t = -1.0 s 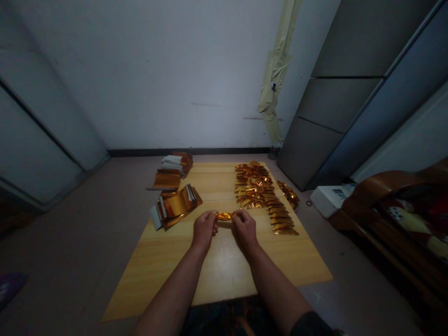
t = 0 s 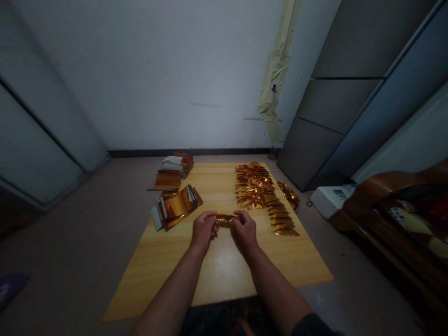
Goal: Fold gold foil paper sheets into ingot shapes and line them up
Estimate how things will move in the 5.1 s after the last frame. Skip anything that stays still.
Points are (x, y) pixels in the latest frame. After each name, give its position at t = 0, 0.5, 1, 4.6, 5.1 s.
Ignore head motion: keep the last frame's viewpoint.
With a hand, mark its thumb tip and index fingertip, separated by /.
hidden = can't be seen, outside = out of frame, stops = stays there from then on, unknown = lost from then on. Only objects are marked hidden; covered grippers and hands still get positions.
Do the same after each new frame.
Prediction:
gold foil sheet with white back: (178, 203) (178, 203) (178, 203) (192, 198) (210, 207)
left hand: (217, 216)/(216, 213) (217, 216)/(215, 210) (217, 216)/(213, 209) (185, 201)/(184, 206) unknown
right hand: (233, 218)/(232, 214) (234, 218)/(234, 219) (235, 218)/(235, 220) (234, 224)/(231, 227) (222, 217)/(218, 213)

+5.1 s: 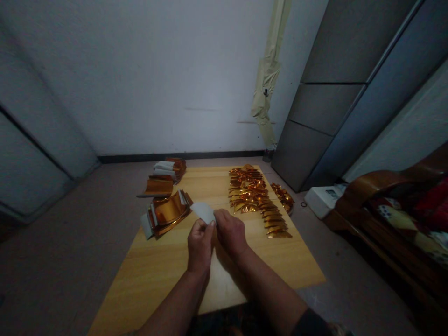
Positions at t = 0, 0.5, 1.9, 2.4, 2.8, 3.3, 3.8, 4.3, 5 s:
gold foil sheet with white back: (204, 212) (212, 218) (218, 229) stops
right hand: (216, 222)/(212, 218) (223, 218)/(216, 211) (231, 228)/(230, 218) (231, 229)/(228, 225) (232, 225)/(229, 225) (232, 225)/(230, 225) (231, 226)/(229, 224) (229, 225)/(229, 226) (221, 236)/(227, 224)

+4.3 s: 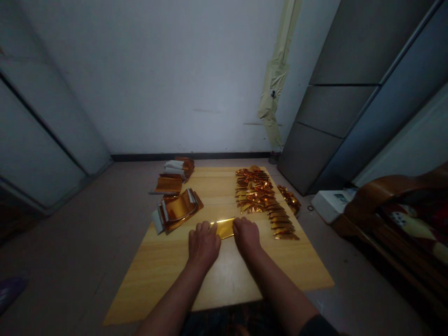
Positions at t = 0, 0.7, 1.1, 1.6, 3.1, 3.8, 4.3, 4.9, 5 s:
left hand: (216, 234)/(217, 226) (217, 237)/(217, 226) (211, 238)/(216, 225) (218, 241)/(216, 225) (212, 223)/(215, 218) stops
right hand: (235, 225)/(235, 226) (227, 235)/(234, 224) (237, 233)/(234, 226) (241, 232)/(234, 223) (230, 222)/(229, 220) stops

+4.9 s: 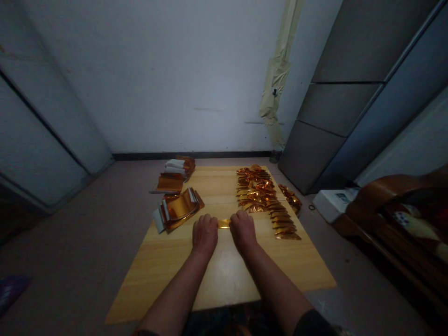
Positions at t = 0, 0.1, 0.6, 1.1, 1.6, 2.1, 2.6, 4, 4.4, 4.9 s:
right hand: (232, 221)/(232, 223) (233, 222)/(231, 225) (225, 224)/(230, 222) (236, 225)/(233, 225) (239, 227)/(232, 222) (240, 227)/(234, 224) (240, 229)/(234, 227) (234, 232)/(231, 231) (233, 227)/(230, 232) (232, 223)/(234, 226)

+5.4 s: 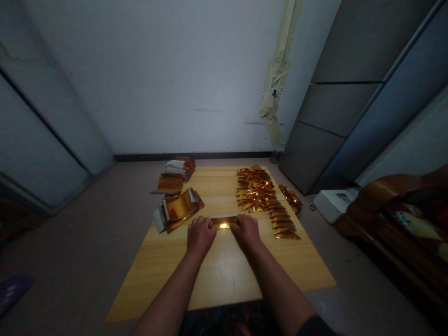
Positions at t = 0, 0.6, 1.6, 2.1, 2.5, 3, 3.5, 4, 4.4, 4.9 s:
right hand: (234, 223)/(235, 227) (234, 223)/(235, 226) (223, 223)/(229, 220) (238, 220)/(236, 221) (232, 220)/(226, 219) (225, 225)/(225, 224) (221, 226)/(226, 221) (234, 224)/(231, 224) (245, 224)/(242, 225) (222, 224)/(217, 224)

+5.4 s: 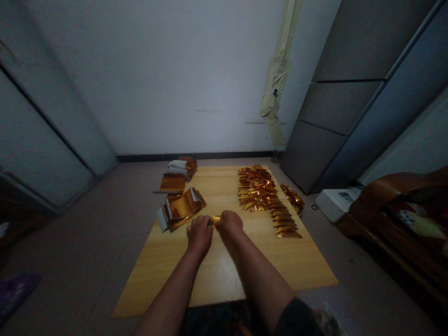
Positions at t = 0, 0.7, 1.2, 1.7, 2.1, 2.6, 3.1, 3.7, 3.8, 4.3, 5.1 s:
gold foil sheet with white back: (218, 220) (220, 222) (225, 221) (225, 221) (226, 222) (226, 224) (227, 225) (228, 226) (228, 226) (228, 228) (226, 230)
left hand: (210, 226)/(212, 224) (209, 227)/(213, 219) (212, 230)/(216, 227) (213, 231)/(217, 232) (214, 230)/(214, 232) (211, 232)/(219, 226) (212, 235)/(220, 230) (221, 232)/(219, 233) (221, 232)/(219, 234) (221, 233)/(220, 231) (219, 232)/(219, 224)
right hand: (219, 223)/(220, 221) (229, 224)/(224, 220) (238, 225)/(233, 209) (236, 225)/(231, 220) (237, 230)/(233, 223) (238, 233)/(233, 228) (233, 242)/(235, 237) (239, 225)/(238, 218) (238, 224)/(240, 212) (241, 222)/(235, 217) (233, 230)/(231, 227)

